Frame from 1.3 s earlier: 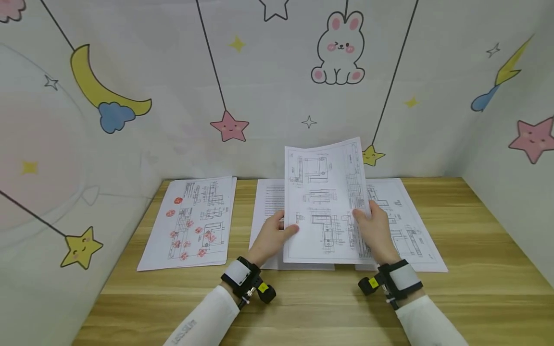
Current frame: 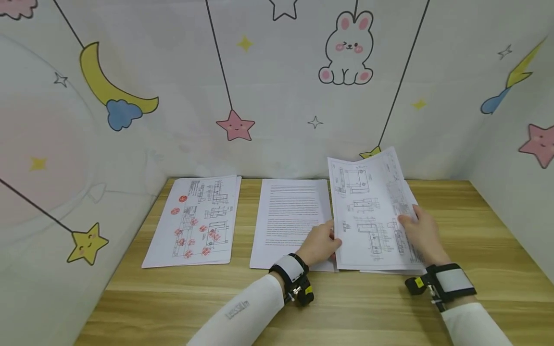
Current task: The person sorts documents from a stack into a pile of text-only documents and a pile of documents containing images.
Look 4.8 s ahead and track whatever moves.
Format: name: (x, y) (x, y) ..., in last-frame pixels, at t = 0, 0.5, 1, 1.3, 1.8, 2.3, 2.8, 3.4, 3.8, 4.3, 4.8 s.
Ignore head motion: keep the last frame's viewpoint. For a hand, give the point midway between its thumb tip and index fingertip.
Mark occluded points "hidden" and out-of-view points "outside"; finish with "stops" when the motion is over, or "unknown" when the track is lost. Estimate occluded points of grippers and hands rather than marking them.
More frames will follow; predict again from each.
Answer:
black-and-white technical drawing sheet: (373, 212) (383, 217) (387, 221) stops
left hand: (334, 234) (347, 237) (347, 243) (349, 243) (348, 245) (348, 246) (342, 243) (300, 217) (264, 205) (231, 206) (196, 218)
right hand: (399, 207) (405, 214) (408, 216) (409, 217) (408, 220) (409, 222) (405, 223) (365, 209) (332, 212) (298, 218) (281, 224)

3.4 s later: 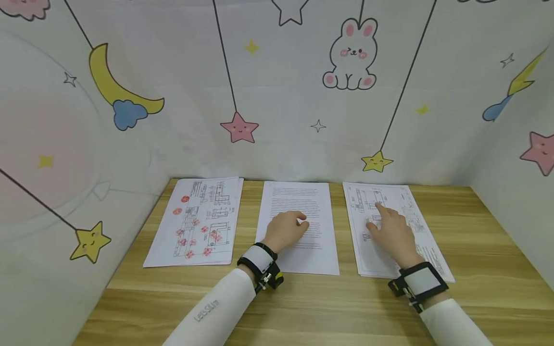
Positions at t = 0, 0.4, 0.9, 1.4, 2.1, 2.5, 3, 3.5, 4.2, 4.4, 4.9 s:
technical drawing sheet with red stamps: (199, 220) (199, 220) (199, 220) (199, 220) (199, 220) (199, 220) (199, 220) (202, 218) (208, 208) (214, 210) (221, 213)
left hand: (302, 220) (266, 207) (233, 207) (198, 219) (166, 235) (168, 235) (169, 234) (166, 222) (176, 219) (182, 219) (179, 212)
right hand: (367, 213) (333, 215) (300, 220) (282, 226) (273, 232) (267, 235) (263, 237) (261, 238) (252, 219) (244, 220) (250, 230)

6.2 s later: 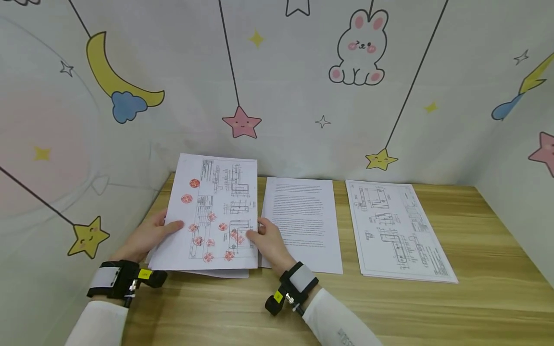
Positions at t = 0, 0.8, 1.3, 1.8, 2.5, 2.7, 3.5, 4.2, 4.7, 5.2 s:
technical drawing sheet with red stamps: (211, 211) (212, 210) (213, 218) (210, 223) (210, 220) (210, 219) (206, 197) (252, 194) (293, 199) (326, 205)
left hand: (182, 213) (179, 210) (178, 207) (174, 216) (183, 215) (180, 212) (173, 192) (221, 192) (260, 205) (291, 211)
right hand: (245, 223) (241, 228) (237, 225) (239, 224) (238, 223) (238, 222) (247, 205) (277, 203) (317, 205) (348, 209)

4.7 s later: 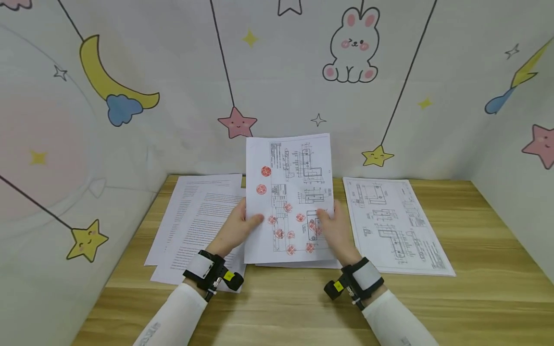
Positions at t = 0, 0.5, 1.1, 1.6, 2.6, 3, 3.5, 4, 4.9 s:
technical drawing sheet with red stamps: (290, 198) (323, 203) (361, 209) (380, 215) (390, 221) stops
left hand: (258, 204) (289, 210) (319, 220) (338, 230) (351, 236) (350, 238) (321, 208) (246, 193) (187, 223)
right hand: (314, 203) (345, 207) (384, 211) (404, 215) (413, 220) (409, 225) (386, 210) (341, 206) (244, 238)

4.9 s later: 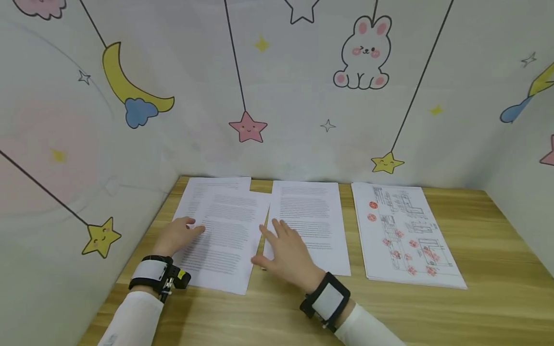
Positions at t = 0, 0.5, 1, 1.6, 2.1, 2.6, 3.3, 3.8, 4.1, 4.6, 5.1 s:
text-only sheet: (220, 238) (220, 238) (220, 238) (221, 236) (217, 216) (231, 224) (238, 217) (235, 207) (236, 190) (262, 189) (296, 210)
left hand: (196, 224) (192, 230) (190, 227) (190, 218) (180, 206) (194, 207) (193, 206) (204, 207) (203, 192) (230, 192) (267, 205)
right hand: (251, 240) (228, 272) (228, 274) (229, 272) (253, 222) (251, 225) (257, 223) (258, 215) (266, 205) (284, 204) (317, 209)

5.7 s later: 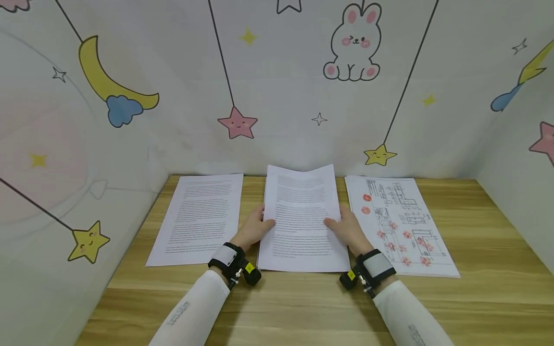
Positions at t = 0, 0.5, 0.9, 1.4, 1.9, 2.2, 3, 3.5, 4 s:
left hand: (270, 212) (269, 215) (268, 217) (256, 215) (214, 210) (182, 216) (174, 235) stops
right hand: (321, 212) (323, 212) (322, 216) (322, 218) (312, 214) (300, 216) (273, 227) (271, 229) (269, 230)

